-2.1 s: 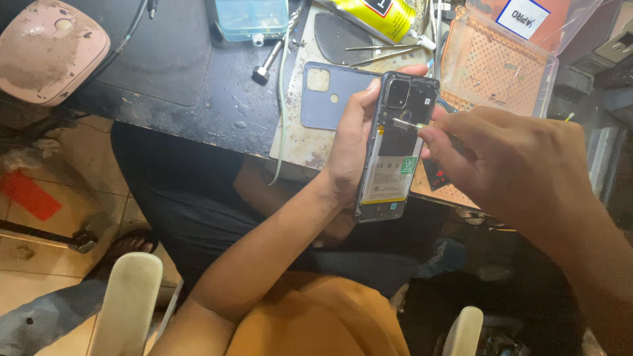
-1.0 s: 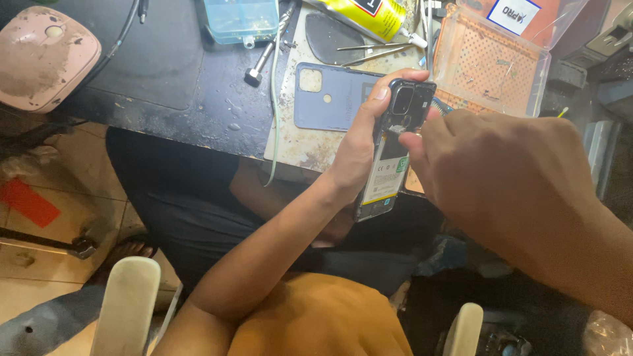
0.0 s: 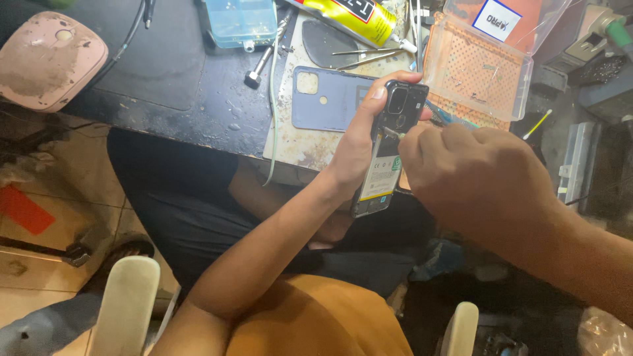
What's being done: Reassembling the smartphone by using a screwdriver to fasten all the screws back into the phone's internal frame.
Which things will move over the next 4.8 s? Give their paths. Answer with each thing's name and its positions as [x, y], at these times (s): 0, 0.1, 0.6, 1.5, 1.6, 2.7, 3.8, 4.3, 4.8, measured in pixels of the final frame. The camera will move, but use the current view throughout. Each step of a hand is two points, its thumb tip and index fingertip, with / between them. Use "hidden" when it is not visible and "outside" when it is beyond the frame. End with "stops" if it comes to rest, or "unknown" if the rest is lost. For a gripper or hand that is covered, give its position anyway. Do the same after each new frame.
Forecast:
black smartphone with exposed battery: [387, 148] [387, 150] [391, 152] [396, 153] [396, 154] [393, 152] [393, 152] [394, 156] [395, 161]
gold precision screwdriver: [415, 144] [423, 145] [431, 143] [455, 126] [453, 123] [453, 135] [458, 120] [462, 118] [458, 148]
right hand: [426, 123]/[437, 157] [410, 145]/[433, 133] [432, 145]/[437, 136] [452, 125]/[456, 90] [438, 133]/[460, 88] [460, 137]/[470, 102] [467, 123]/[483, 102] [464, 118]/[471, 90] [435, 153]/[434, 180]

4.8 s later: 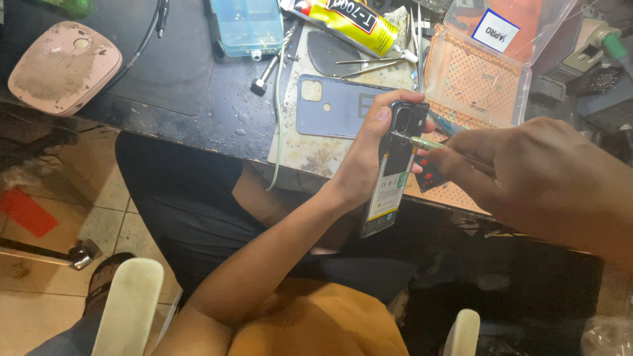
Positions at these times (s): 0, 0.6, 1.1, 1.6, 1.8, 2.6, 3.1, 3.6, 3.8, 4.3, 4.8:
gold precision screwdriver: [455, 155] [442, 150] [446, 153] [447, 158] [449, 159] [440, 161] [434, 162] [436, 158] stops
left hand: [386, 109]/[419, 100] [395, 115]/[427, 111] [399, 118]/[429, 112] [401, 118]/[432, 112] [400, 118]/[431, 113] [396, 116]/[429, 113] [396, 112]/[428, 110] [399, 115]/[432, 111] [399, 114]/[431, 111] [395, 115]/[427, 110] [396, 115]/[428, 106]
right hand: [432, 161]/[432, 186] [442, 149]/[443, 143] [441, 152]/[480, 175] [436, 157]/[470, 169] [441, 160]/[473, 170] [451, 152]/[447, 165] [419, 146]/[454, 168] [420, 151]/[458, 162] [424, 156]/[446, 142] [417, 156]/[449, 162] [419, 152]/[457, 166]

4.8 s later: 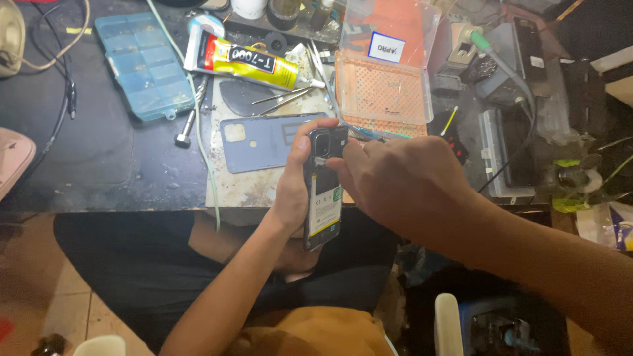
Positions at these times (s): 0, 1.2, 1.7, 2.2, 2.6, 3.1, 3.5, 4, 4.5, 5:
gold precision screwdriver: [348, 166] [370, 142] [364, 142] [359, 144] [368, 147] [370, 145] [363, 145] [358, 147] [384, 140] [377, 144]
left hand: [305, 139]/[333, 125] [301, 138]/[332, 125] [309, 142]/[340, 130] [308, 143]/[339, 133] [307, 143]/[337, 133] [307, 139]/[339, 131] [305, 139]/[336, 126] [303, 137]/[334, 128] [291, 135]/[332, 125] [294, 133]/[336, 127]
right hand: [334, 166]/[368, 171] [349, 143]/[361, 138] [356, 141]/[391, 155] [351, 140]/[369, 152] [344, 159]/[371, 138] [353, 160]/[372, 126] [352, 137]/[388, 149] [348, 143]/[381, 156] [368, 139]/[375, 138] [358, 145]/[369, 144]

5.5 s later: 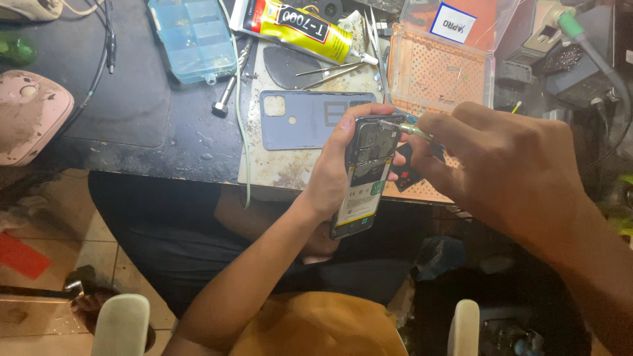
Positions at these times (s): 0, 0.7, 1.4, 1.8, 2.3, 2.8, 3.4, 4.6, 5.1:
gold precision screwdriver: [431, 137] [423, 141] [419, 137] [423, 139] [425, 137] [426, 141] [434, 141] [418, 154] [424, 154]
left hand: [350, 119]/[391, 112] [357, 122]/[394, 116] [353, 120]/[389, 116] [353, 117]/[389, 113] [351, 115]/[389, 111] [349, 117]/[386, 111] [338, 110]/[385, 106] [357, 122]/[392, 117] [359, 125]/[397, 119]
right hand: [415, 135]/[432, 135] [414, 137]/[445, 166] [390, 141]/[443, 150] [403, 145]/[437, 128] [408, 143]/[440, 130] [402, 143]/[439, 139] [412, 139]/[423, 147] [408, 144]/[444, 161] [391, 153]/[434, 154]

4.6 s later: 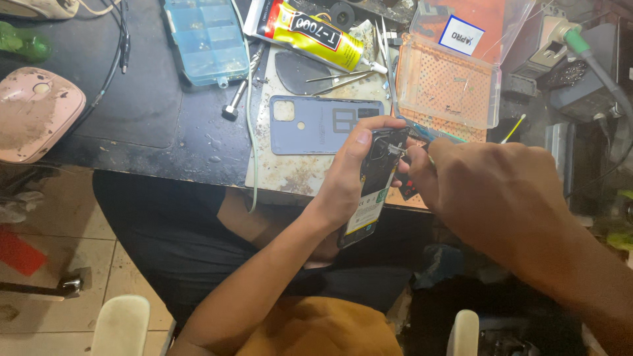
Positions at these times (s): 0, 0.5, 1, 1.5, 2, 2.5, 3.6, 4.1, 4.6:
gold precision screwdriver: [425, 165] [432, 166] [434, 162] [430, 161] [427, 161] [428, 161] [440, 158] [436, 158] [439, 152]
right hand: [416, 155]/[450, 173] [400, 163]/[442, 166] [408, 169]/[444, 154] [411, 169]/[441, 155] [408, 162]/[446, 171] [411, 162]/[444, 174] [434, 154]/[434, 153] [418, 151]/[456, 169] [417, 152]/[458, 163]

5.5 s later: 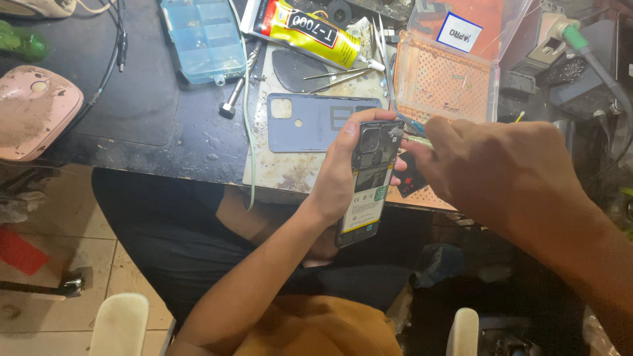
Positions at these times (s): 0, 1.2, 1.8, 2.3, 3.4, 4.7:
gold precision screwdriver: [435, 145] [432, 147] [436, 150] [449, 143] stops
right hand: [412, 145]/[457, 153] [419, 148]/[434, 144] [420, 153]/[435, 147] [431, 145]/[441, 132] [416, 151]/[456, 167] [414, 150]/[461, 133]

